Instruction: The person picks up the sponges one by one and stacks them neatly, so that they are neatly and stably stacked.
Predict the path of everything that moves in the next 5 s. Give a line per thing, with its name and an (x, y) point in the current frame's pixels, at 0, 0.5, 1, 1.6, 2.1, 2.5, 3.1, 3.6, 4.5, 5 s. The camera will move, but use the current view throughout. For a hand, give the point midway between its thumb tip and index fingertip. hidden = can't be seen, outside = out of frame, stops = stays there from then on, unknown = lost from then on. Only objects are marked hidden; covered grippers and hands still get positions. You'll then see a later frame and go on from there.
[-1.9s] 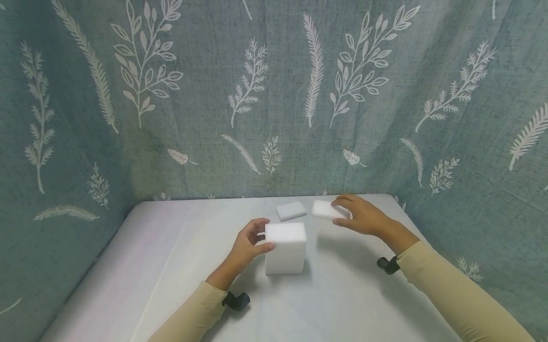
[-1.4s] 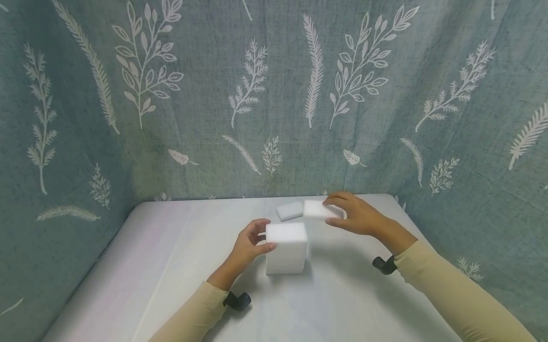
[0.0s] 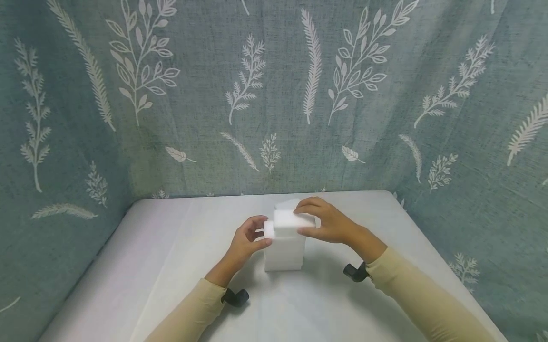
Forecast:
white rectangular sponge: (295, 221) (287, 225) stops
right hand: (289, 222) (282, 226) (281, 227) (281, 228) (280, 229) (281, 229) (282, 226) (292, 208) (288, 207) (287, 211)

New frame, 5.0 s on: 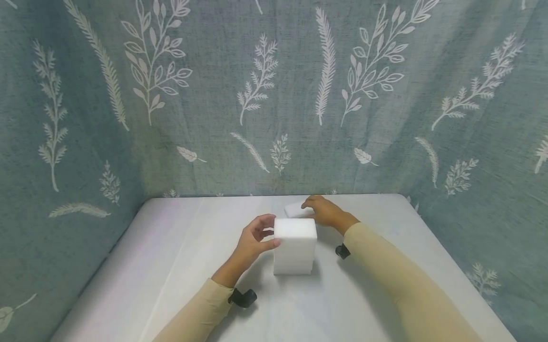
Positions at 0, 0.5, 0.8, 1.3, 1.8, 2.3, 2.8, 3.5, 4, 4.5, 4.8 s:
white rectangular sponge: (299, 210) (298, 209) (299, 210) (298, 210) (298, 210) (303, 209) (304, 209) (306, 207) (311, 202) (310, 205) (310, 210)

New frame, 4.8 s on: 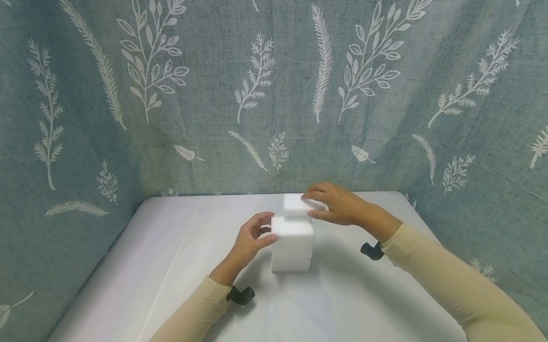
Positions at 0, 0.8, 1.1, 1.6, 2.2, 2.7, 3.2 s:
white rectangular sponge: (304, 204) (297, 214) (296, 217) (293, 220) stops
right hand: (297, 207) (291, 217) (290, 220) (288, 223) stops

